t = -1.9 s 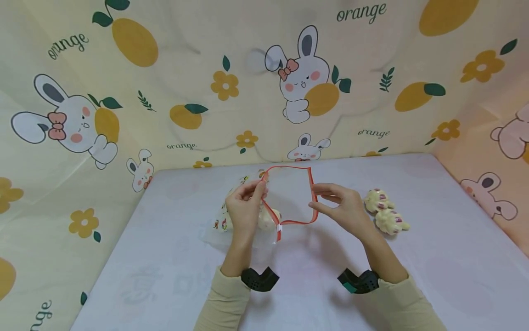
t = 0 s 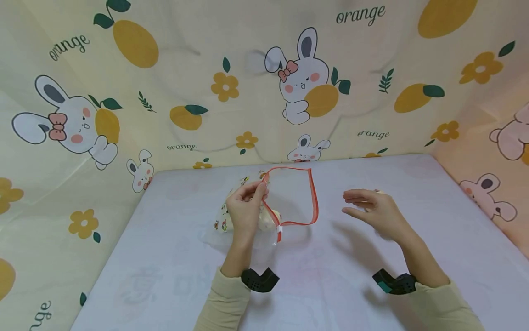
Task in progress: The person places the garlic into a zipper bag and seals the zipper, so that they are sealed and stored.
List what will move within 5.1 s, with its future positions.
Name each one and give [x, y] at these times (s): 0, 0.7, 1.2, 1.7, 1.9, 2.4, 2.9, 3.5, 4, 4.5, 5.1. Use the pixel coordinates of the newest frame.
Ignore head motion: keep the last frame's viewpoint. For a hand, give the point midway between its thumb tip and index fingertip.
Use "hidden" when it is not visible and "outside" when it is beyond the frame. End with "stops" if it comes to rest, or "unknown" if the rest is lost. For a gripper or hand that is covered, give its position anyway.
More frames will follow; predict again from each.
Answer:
right hand: [348, 203] [365, 201] [378, 199] [388, 205] [390, 206] [396, 210] [397, 215] [398, 219] [399, 219] [398, 216] [391, 212]

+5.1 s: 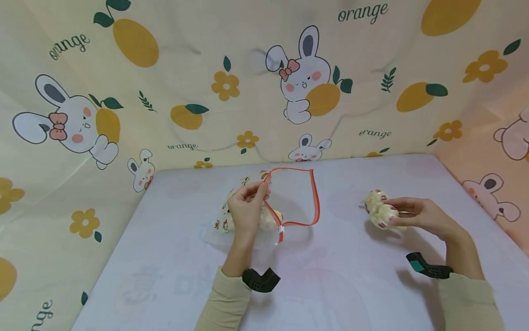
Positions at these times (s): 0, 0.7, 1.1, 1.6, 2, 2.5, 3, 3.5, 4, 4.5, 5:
white garlic bulb with purple streaks: [384, 216] [370, 206] [361, 203] [346, 200] [337, 199] [335, 197] [331, 199] [324, 199] [321, 200] [317, 203] [314, 204]
right hand: [393, 212] [378, 204] [370, 201] [355, 198] [347, 198] [344, 196] [341, 196] [334, 197] [329, 198] [324, 200] [321, 202]

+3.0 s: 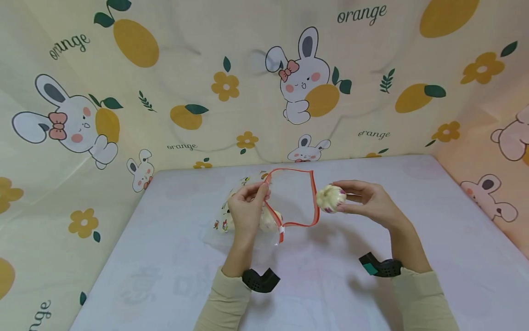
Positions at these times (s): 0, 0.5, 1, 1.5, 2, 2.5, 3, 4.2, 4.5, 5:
white garlic bulb with purple streaks: [331, 199] [324, 199] [320, 200] [317, 203] [313, 204] [309, 204] [295, 217] stops
right hand: [340, 196] [333, 197] [328, 198] [323, 200] [320, 202] [317, 202] [318, 201] [340, 195] [344, 194] [353, 191]

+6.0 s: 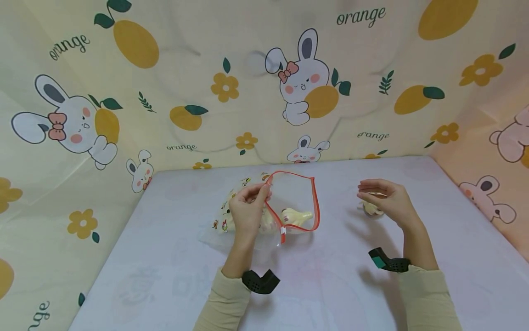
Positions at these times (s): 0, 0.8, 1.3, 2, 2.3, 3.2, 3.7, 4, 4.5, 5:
right hand: [363, 189] [371, 188] [374, 188] [378, 190] stops

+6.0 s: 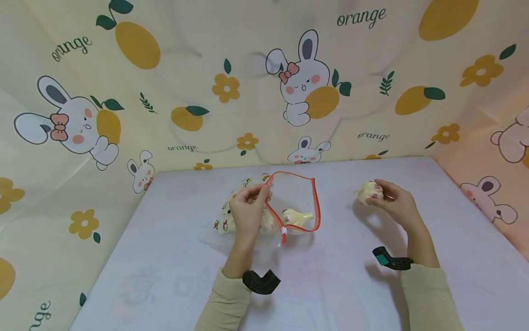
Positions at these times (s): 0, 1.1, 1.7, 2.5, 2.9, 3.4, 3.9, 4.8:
white garlic bulb with purple streaks: [369, 193] [358, 190] [352, 189] [346, 190] [343, 190] [339, 191] [333, 193] [323, 197]
right hand: [375, 190] [364, 186] [359, 186] [351, 187] [349, 187] [346, 189] [339, 191] [328, 196]

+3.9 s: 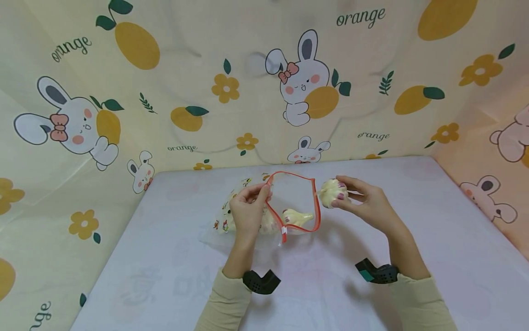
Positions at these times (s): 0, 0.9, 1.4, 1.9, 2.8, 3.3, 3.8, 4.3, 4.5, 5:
white garlic bulb with purple streaks: [333, 193] [323, 197] [317, 199] [310, 203] [304, 208] [302, 208] [291, 201] hidden hidden hidden
left hand: [273, 184] [272, 184] [272, 184] [273, 184] [273, 185] [274, 185] [275, 185] [280, 186] [285, 188] [292, 185]
right hand: [338, 191] [328, 196] [321, 197] [315, 201] [309, 209] [306, 209] [302, 209] [304, 213] [307, 216] [312, 221]

